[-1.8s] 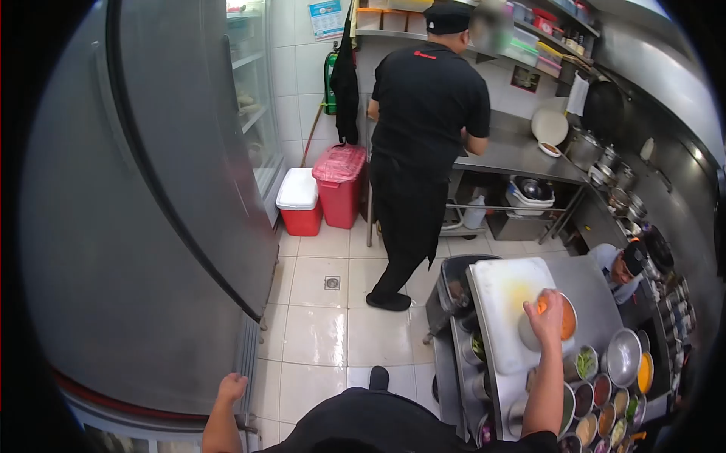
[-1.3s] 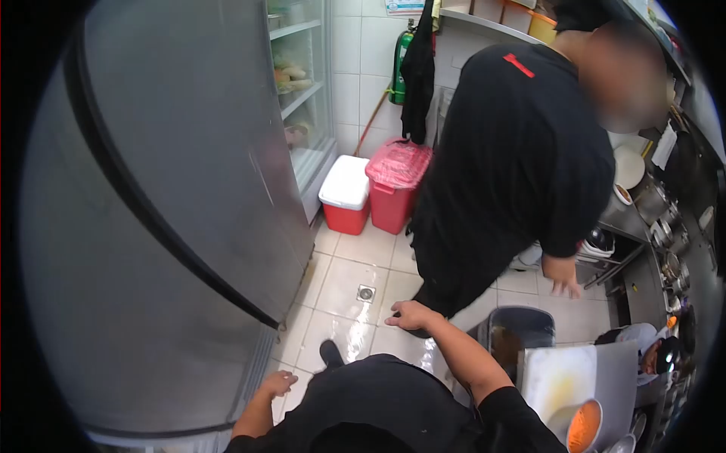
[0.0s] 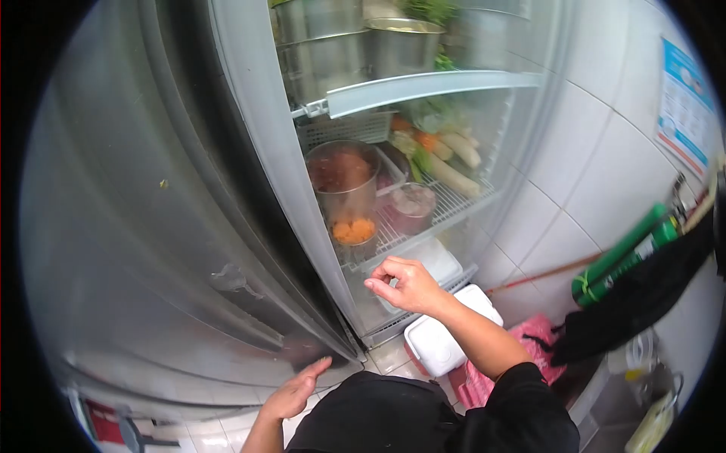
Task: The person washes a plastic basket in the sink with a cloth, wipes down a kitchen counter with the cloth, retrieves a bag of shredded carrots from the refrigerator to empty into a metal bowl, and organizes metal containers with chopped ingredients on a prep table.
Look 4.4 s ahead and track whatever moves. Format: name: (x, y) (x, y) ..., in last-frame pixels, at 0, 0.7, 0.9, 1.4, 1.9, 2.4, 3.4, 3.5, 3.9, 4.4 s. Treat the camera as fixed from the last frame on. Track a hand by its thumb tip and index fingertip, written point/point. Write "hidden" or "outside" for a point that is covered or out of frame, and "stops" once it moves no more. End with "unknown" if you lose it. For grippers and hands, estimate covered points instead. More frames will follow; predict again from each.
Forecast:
glass refrigerator door: (403, 147) (437, 146) (434, 150) (587, 218) (582, 258) (593, 252) (544, 173) stops
left hand: (311, 379)/(325, 361) (352, 241)/(310, 226) (385, 305)/(345, 278) (320, 401)/(316, 378) (293, 400)/(292, 383) (330, 404)/(330, 377) (384, 233)/(365, 212) (385, 223)/(373, 208) (444, 156)/(428, 136) (397, 94)/(394, 85)
right hand: (370, 284)/(379, 282) (413, 342)/(416, 333) (401, 364)/(408, 342) (421, 395)/(438, 399) (413, 384)/(427, 374) (438, 374)/(452, 372) (419, 111)/(430, 107) (422, 107)/(426, 104) (427, 99)/(424, 106) (436, 103)/(430, 104)

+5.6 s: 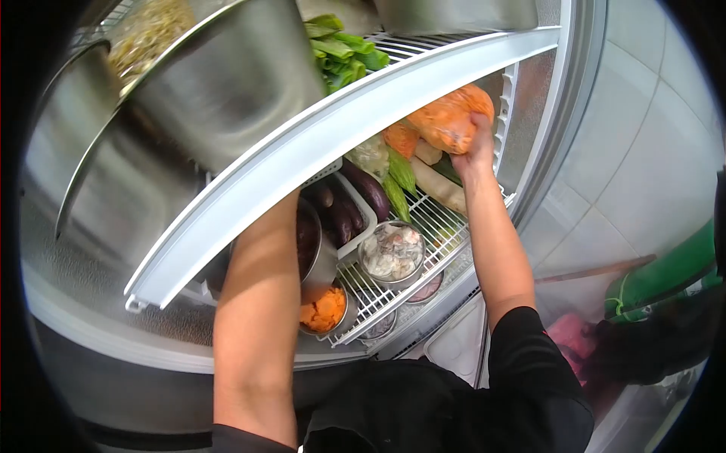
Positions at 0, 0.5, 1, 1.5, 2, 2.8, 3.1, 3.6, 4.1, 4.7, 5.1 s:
glass refrigerator door: (624, 226) (624, 226) (624, 226) (459, 196) hidden hidden hidden hidden hidden hidden hidden
plastic bag of shredded carrots: (449, 119) (452, 205) (402, 409) outside outside hidden hidden hidden hidden hidden hidden
left hand: (309, 122)/(280, 97) (419, 250)/(380, 171) (394, 429)/(374, 408) outside outside unknown
right hand: (472, 113)/(462, 104) (509, 172)/(456, 143) unknown

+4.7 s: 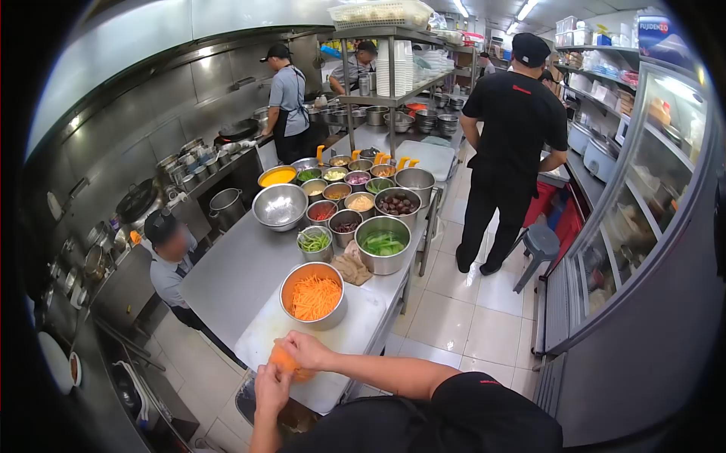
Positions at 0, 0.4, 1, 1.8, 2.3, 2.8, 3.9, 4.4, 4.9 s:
left hand: (287, 374)/(279, 372) (273, 355)/(271, 355) (276, 356)/(272, 358) (278, 347)/(277, 346) (277, 356)/(273, 353) (277, 347)/(273, 350) (266, 341)/(262, 343) (251, 344)/(250, 340) (257, 356)/(253, 347)
right hand: (283, 340)/(288, 342) (289, 360)/(289, 344) (282, 364)/(289, 353) (286, 340)/(290, 344) (290, 352)/(295, 347) (274, 340)/(286, 342) (288, 360)/(279, 351) (281, 373)/(284, 362) (295, 364)/(301, 362)

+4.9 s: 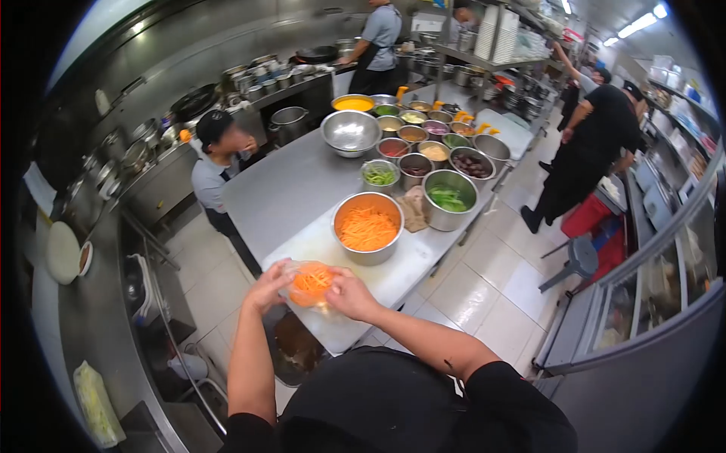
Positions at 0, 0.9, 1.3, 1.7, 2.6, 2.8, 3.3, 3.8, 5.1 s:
metal bowl of shredded carrots: (369, 228) (369, 228) (369, 228) (369, 228) (369, 228) (369, 228) (369, 225) (372, 228) (556, 192)
plastic bag of shredded carrots: (310, 284) (359, 201) (364, 217) (370, 207) (354, 189) (337, 187) (274, 227) (277, 324) hidden
left hand: (289, 275)/(286, 265) (366, 211)/(345, 187) (351, 208)/(348, 204) (356, 188)/(350, 190) (349, 176)/(342, 180) (324, 172)/(327, 178) (243, 228)/(261, 226) (253, 328)/(240, 343) (548, 201)/(544, 194)
right hand: (327, 294)/(335, 294) (370, 198)/(381, 173) (377, 196)/(376, 195) (380, 191)/(381, 193) (389, 204)/(391, 197) (373, 240)/(376, 230) (377, 224)/(388, 193) (398, 219)/(402, 224) (569, 190)/(569, 197)

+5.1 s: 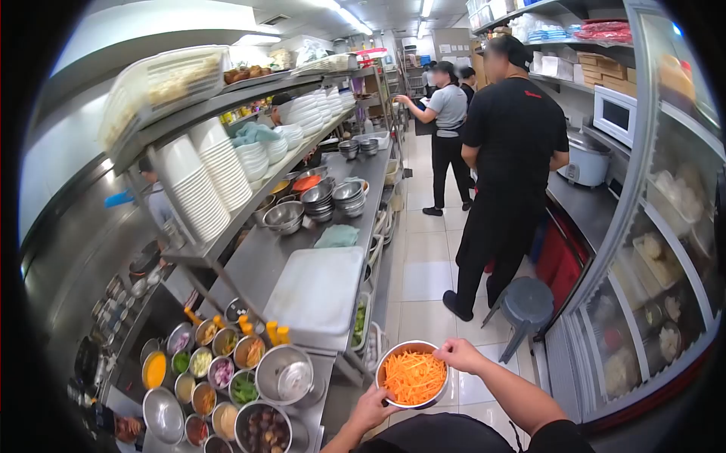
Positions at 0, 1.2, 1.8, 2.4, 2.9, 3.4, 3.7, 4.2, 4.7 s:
metal bowl of shredded carrots: (413, 376) (404, 238) (405, 231) (401, 253) (406, 249) (415, 248) (417, 241) (436, 242) (454, 235)
left hand: (403, 405)/(393, 396) (405, 258)/(395, 260) (411, 250)/(399, 255) (411, 272)/(400, 278) (414, 268)/(404, 275) (422, 268)/(411, 272) (423, 262)/(412, 266) (443, 262)/(432, 265) (454, 250)/(445, 250)
right hand: (436, 352)/(444, 355) (476, 279)/(481, 282) (494, 271)/(496, 276) (505, 280)/(507, 283) (512, 283)/(518, 286) (508, 282)/(513, 286) (511, 283)/(517, 286) (466, 248)/(467, 255) (469, 248)/(470, 248)

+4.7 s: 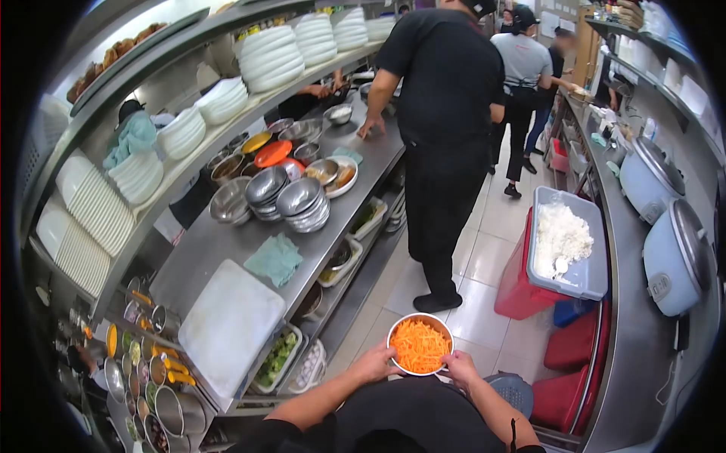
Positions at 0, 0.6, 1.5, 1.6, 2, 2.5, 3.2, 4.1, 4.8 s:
metal bowl of shredded carrots: (420, 345) (433, 334) (454, 285) (453, 284) (444, 285) (436, 291) (440, 290) (412, 289) (427, 292)
left hand: (403, 371)/(395, 360) (413, 346)/(413, 339) (433, 290)/(433, 284) (435, 291)/(433, 285) (432, 302)/(428, 300) (427, 309)/(416, 305) (432, 308)/(426, 304) (406, 307)/(403, 304) (417, 309)/(419, 308)
right hand: (441, 359)/(444, 359) (453, 347)/(458, 348) (473, 306)/(478, 312) (474, 302)/(478, 307) (469, 294)/(472, 297) (463, 298)/(466, 300) (473, 291)/(472, 296) (482, 288)/(482, 292) (475, 284)/(473, 290)

